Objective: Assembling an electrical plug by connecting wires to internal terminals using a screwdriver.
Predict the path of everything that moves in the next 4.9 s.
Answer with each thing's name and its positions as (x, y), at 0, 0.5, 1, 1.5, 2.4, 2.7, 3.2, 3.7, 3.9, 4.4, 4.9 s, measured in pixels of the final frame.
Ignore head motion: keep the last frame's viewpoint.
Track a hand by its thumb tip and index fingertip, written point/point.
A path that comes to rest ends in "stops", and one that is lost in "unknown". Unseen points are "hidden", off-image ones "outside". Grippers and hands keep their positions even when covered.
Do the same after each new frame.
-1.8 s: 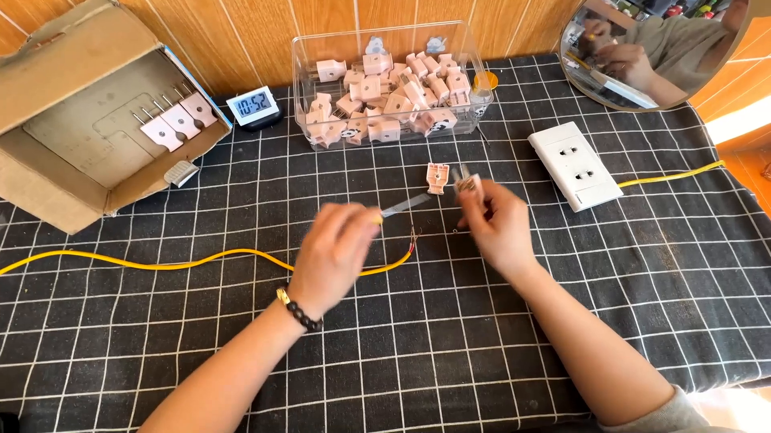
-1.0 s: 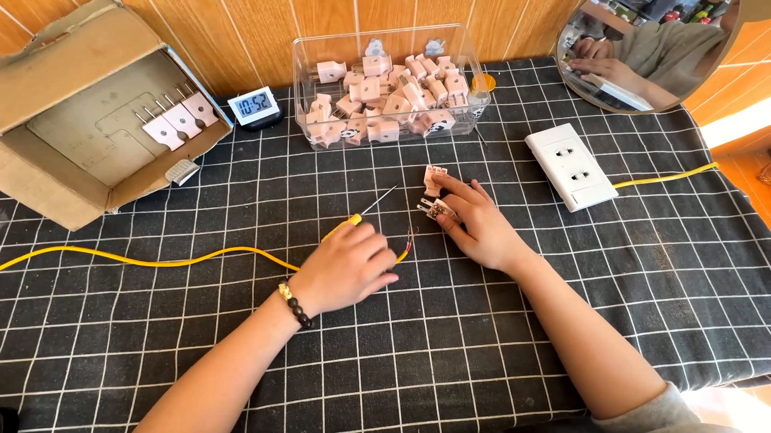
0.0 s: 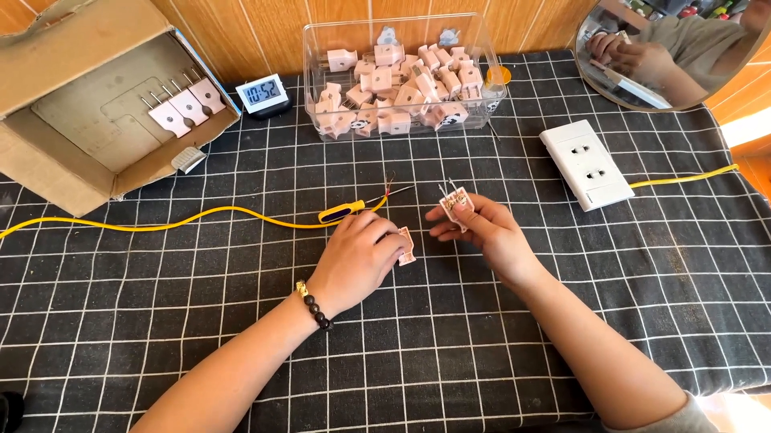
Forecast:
pink two-pin plug body: (457, 206) (439, 225) (436, 226) (437, 221) (419, 234) (464, 193) (410, 265) (451, 206) (442, 213) (429, 218) (412, 240)
pink plug cover: (405, 245) (411, 239) (413, 235) (405, 238) (413, 237) (464, 195) (410, 269) (450, 208) (440, 216) (428, 221) (415, 243)
left hand: (401, 249)/(402, 244) (401, 242)/(406, 238) (402, 247)/(402, 222) (409, 257)/(405, 217) (418, 258)/(416, 218) (415, 255)/(411, 210) (390, 231)/(395, 202) (415, 264)/(420, 251) (407, 259)/(409, 256) (402, 258)/(406, 252) (400, 235)/(390, 211)
right hand: (457, 202)/(436, 209) (440, 215)/(419, 225) (436, 224)/(418, 229) (431, 223)/(419, 221) (419, 240)/(401, 228) (462, 212)/(461, 202) (418, 273)/(420, 254) (453, 210)/(438, 206) (440, 220)/(433, 208) (426, 232)/(426, 212) (412, 256)/(409, 225)

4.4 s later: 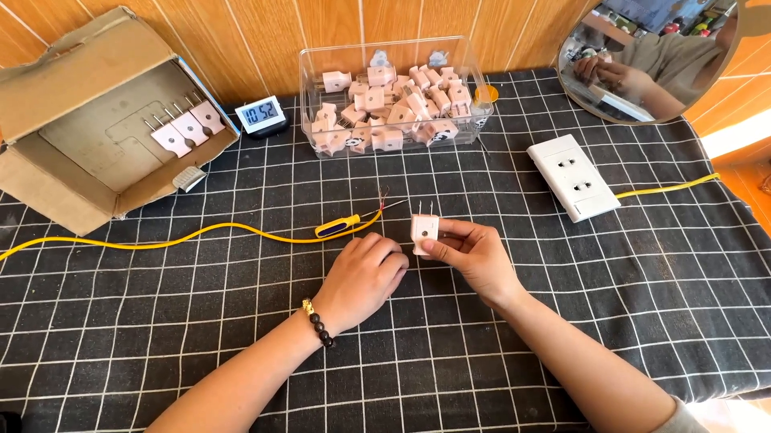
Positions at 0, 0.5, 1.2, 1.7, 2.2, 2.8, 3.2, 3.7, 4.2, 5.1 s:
yellow and blue screwdriver: (354, 219) (354, 219) (354, 219) (360, 215) (333, 202) (385, 237) (389, 236) (390, 240) (387, 234) (384, 235)
pink two-pin plug body: (424, 231) (408, 253) (429, 233) (458, 202) (453, 203) (454, 201) (451, 202) (445, 207) stops
pink plug cover: (424, 233) (411, 255) (429, 235) (458, 205) (453, 206) (452, 204) (448, 205) (441, 209) stops
left hand: (399, 270)/(402, 264) (396, 248)/(387, 224) (383, 239)/(380, 208) (353, 220)/(364, 206) (332, 213)/(339, 198) (376, 231)/(385, 232) (387, 242)/(390, 237) (387, 248)/(393, 235) (385, 245)/(390, 233) (379, 242)/(388, 234)
right hand: (422, 244)/(421, 225) (409, 268)/(405, 237) (426, 245)/(423, 233) (455, 211)/(453, 204) (450, 213)/(450, 203) (449, 213)/(452, 204) (443, 218)/(451, 207) stops

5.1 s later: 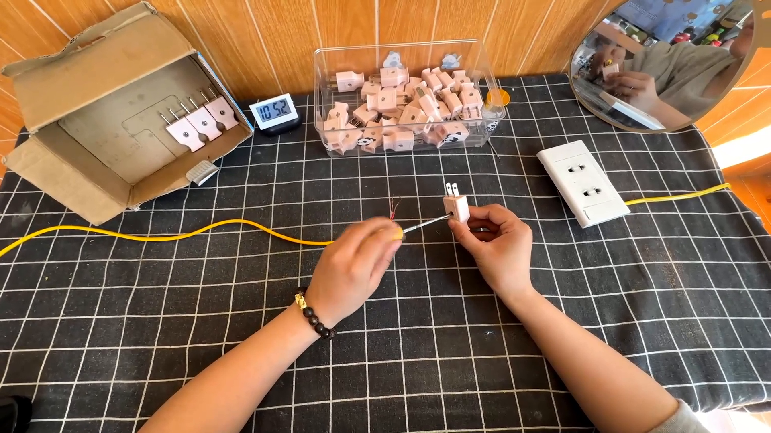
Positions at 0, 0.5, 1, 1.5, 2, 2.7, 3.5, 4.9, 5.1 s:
yellow and blue screwdriver: (399, 235) (400, 233) (394, 235) (400, 235) (406, 238) (406, 246) (390, 256) stops
pink two-pin plug body: (457, 208) (457, 208) (455, 208) (454, 210) (459, 211) (452, 219) (378, 248) (166, 144) (166, 144)
pink plug cover: (452, 210) (452, 210) (450, 211) (449, 213) (454, 214) (448, 222) (378, 248) (166, 144) (166, 144)
left hand: (390, 242)/(399, 234) (393, 244)/(404, 235) (393, 241)/(394, 218) (388, 241)/(402, 230) (393, 251)/(408, 237) (397, 259)/(405, 243) (368, 252)/(366, 246) (342, 124)/(340, 112) (352, 127)/(346, 112)
right hand: (450, 225)/(464, 213) (449, 225)/(465, 212) (449, 225)/(464, 213) (451, 225)/(465, 214) (452, 227)/(469, 216) (445, 231)/(461, 223) (410, 285)/(409, 238) (418, 269)/(409, 258) (418, 269)/(409, 263)

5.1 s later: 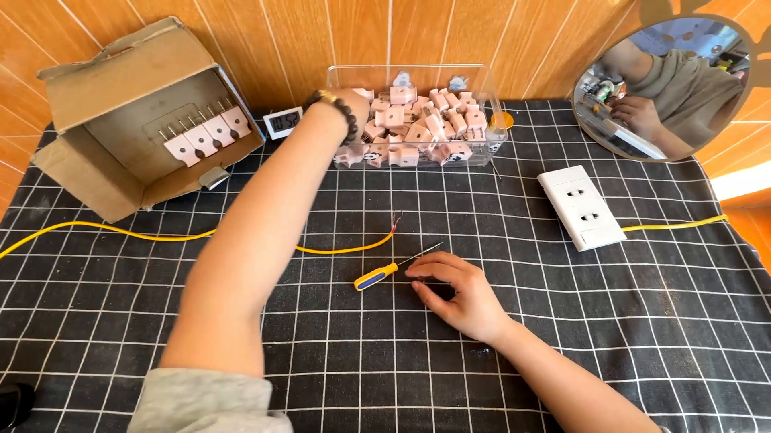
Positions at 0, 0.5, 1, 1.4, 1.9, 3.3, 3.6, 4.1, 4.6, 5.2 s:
yellow and blue screwdriver: (390, 268) (390, 268) (390, 268) (390, 268) (390, 268) (399, 248) (400, 247) (394, 245) (387, 245) (386, 238)
pink two-pin plug: hidden hidden hidden (415, 279) (452, 237) (460, 227) (454, 230) (461, 222) stops
left hand: (360, 140)/(355, 126) (356, 120)/(356, 121) (361, 105)/(352, 117) (409, 267)/(420, 253) (381, 257)/(381, 233) (380, 260)/(403, 247) (378, 259)/(405, 246) (384, 253)/(398, 238) (367, 237)/(385, 236) (381, 245)/(389, 226)
right hand: (416, 282)/(407, 275) (415, 283)/(406, 277) (419, 279)/(410, 266) (418, 288)/(412, 252) (463, 234)/(452, 216) (476, 227)/(454, 207) (466, 232)/(454, 211) (466, 233)/(465, 203) (458, 238)/(462, 207) (459, 238)/(463, 208)

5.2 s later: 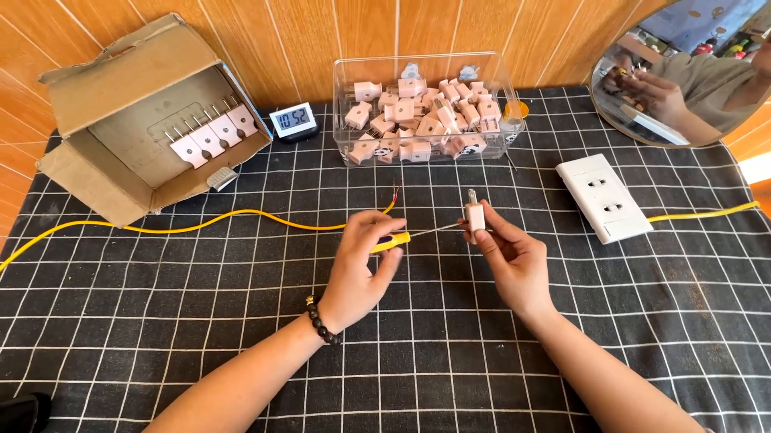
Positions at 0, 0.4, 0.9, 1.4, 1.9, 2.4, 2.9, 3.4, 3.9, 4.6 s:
right hand: (478, 236)/(482, 204) (482, 232)/(483, 203) (477, 232)/(478, 204) (475, 232)/(477, 208) (477, 229)/(478, 211) (472, 229)/(473, 218) stops

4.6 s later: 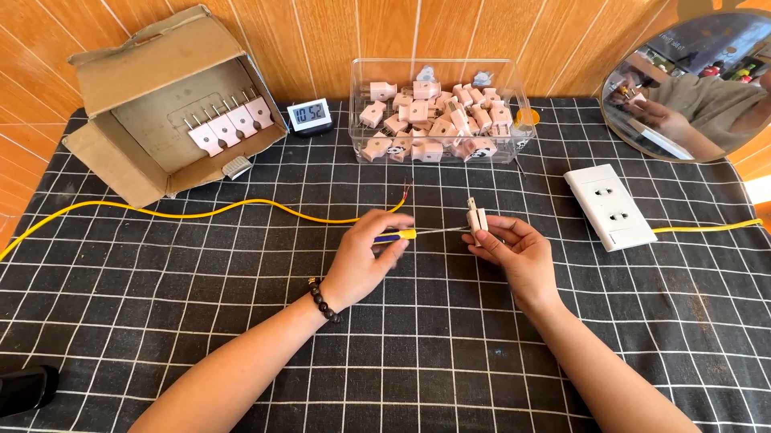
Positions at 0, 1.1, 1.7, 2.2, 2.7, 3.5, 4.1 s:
yellow and blue screwdriver: (408, 233) (413, 238) (416, 237) (422, 247) (424, 251) (417, 239) (417, 240)
left hand: (403, 237)/(409, 218) (406, 237)/(413, 226) (410, 246)/(417, 224) (415, 255)/(424, 235) (416, 261)/(425, 242) (411, 250)/(418, 230) (411, 251)/(417, 231)
right hand: (477, 233)/(482, 220) (478, 235)/(491, 207) (484, 235)/(493, 211) (485, 237)/(502, 210) (479, 239)/(504, 201) (485, 237)/(532, 198) (488, 232)/(500, 206)

